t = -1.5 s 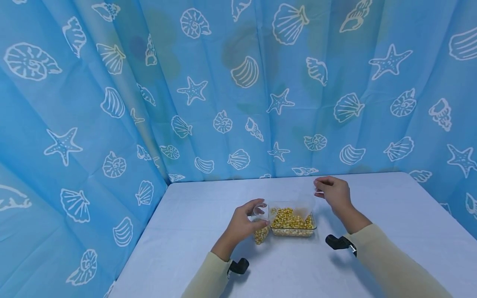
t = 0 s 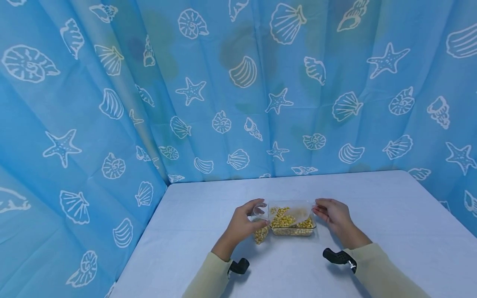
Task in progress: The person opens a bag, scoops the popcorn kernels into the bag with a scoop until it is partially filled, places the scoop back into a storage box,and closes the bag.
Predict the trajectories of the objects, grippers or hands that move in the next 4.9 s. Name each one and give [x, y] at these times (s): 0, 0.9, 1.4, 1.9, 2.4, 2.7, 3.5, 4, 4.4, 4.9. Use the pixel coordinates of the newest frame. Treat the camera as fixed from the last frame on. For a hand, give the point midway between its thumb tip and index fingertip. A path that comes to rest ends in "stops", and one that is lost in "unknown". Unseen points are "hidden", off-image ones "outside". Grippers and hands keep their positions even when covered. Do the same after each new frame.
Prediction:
clear plastic scoop: [300, 214] [295, 210] [298, 203] [296, 196] [289, 194] [285, 194] [281, 193] stops
right hand: [317, 197] [324, 195] [325, 188] [322, 180] [315, 178] [310, 177] [305, 175] stops

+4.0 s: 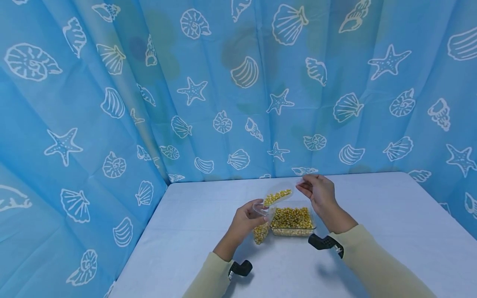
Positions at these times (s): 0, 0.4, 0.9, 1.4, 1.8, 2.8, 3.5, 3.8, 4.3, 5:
clear plastic scoop: [281, 194] [281, 194] [281, 194] [281, 193] [280, 192] [280, 192] [280, 192] [282, 191] [296, 197] [293, 203]
right hand: [304, 174] [304, 174] [304, 174] [305, 172] [303, 171] [303, 171] [302, 171] [305, 171] [318, 173] [314, 181]

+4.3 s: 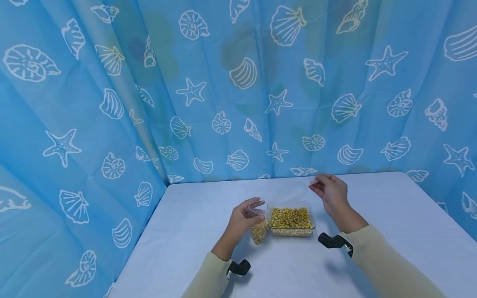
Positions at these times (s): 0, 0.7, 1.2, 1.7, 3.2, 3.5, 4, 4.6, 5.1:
clear plastic scoop: [294, 197] [292, 203] [287, 207] [288, 212] [294, 205] [297, 200] [293, 193] [288, 192] [287, 192]
right hand: [317, 173] [313, 181] [306, 185] [304, 192] [317, 190] [320, 185] [315, 176] [311, 174] [309, 172]

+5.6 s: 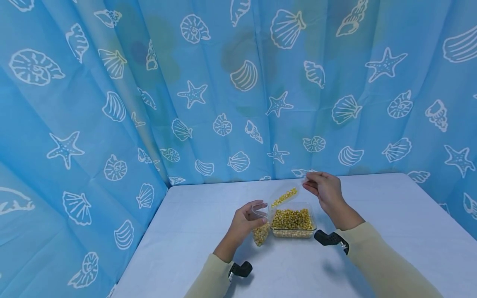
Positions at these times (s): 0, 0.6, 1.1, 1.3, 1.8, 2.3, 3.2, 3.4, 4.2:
clear plastic scoop: [287, 193] [287, 193] [286, 193] [286, 193] [285, 194] [285, 194] [298, 194] [301, 198] [296, 210]
left hand: [269, 207] [269, 207] [269, 207] [269, 207] [269, 208] [269, 208] [265, 205] [260, 202] [258, 201]
right hand: [308, 172] [308, 173] [307, 172] [306, 172] [306, 173] [306, 173] [318, 174] [320, 177] [317, 191]

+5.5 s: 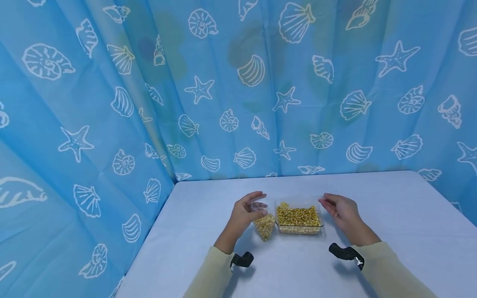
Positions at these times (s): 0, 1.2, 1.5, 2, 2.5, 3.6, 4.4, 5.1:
clear plastic scoop: [300, 204] [289, 190] [287, 189] [283, 189] [283, 189] [302, 188] [312, 207] [309, 214]
left hand: [268, 199] [270, 201] [271, 202] [271, 202] [271, 201] [272, 202] [265, 189] [269, 193]
right hand: [325, 191] [312, 171] [308, 171] [304, 168] [303, 167] [322, 169] [330, 186] [325, 199]

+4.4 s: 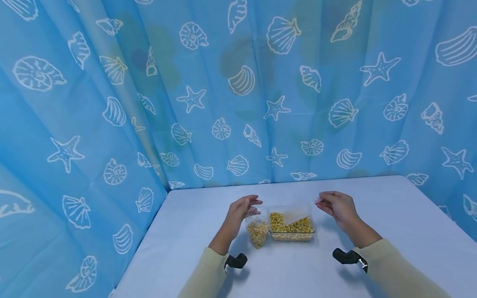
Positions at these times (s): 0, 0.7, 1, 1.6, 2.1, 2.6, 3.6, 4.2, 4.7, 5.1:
clear zip bag of popcorn kernels: [257, 229] [258, 230] [258, 229] [257, 229] [256, 229] [254, 230] [260, 232] [270, 237] [272, 243] [272, 243]
clear plastic scoop: [299, 213] [297, 219] [288, 219] stops
left hand: [257, 195] [261, 199] [261, 202] [260, 204] [260, 203] [257, 203] [250, 207] [256, 219] [258, 223] [259, 224]
right hand: [321, 191] [316, 204] [316, 198] [285, 212] [261, 226] [259, 224] unknown

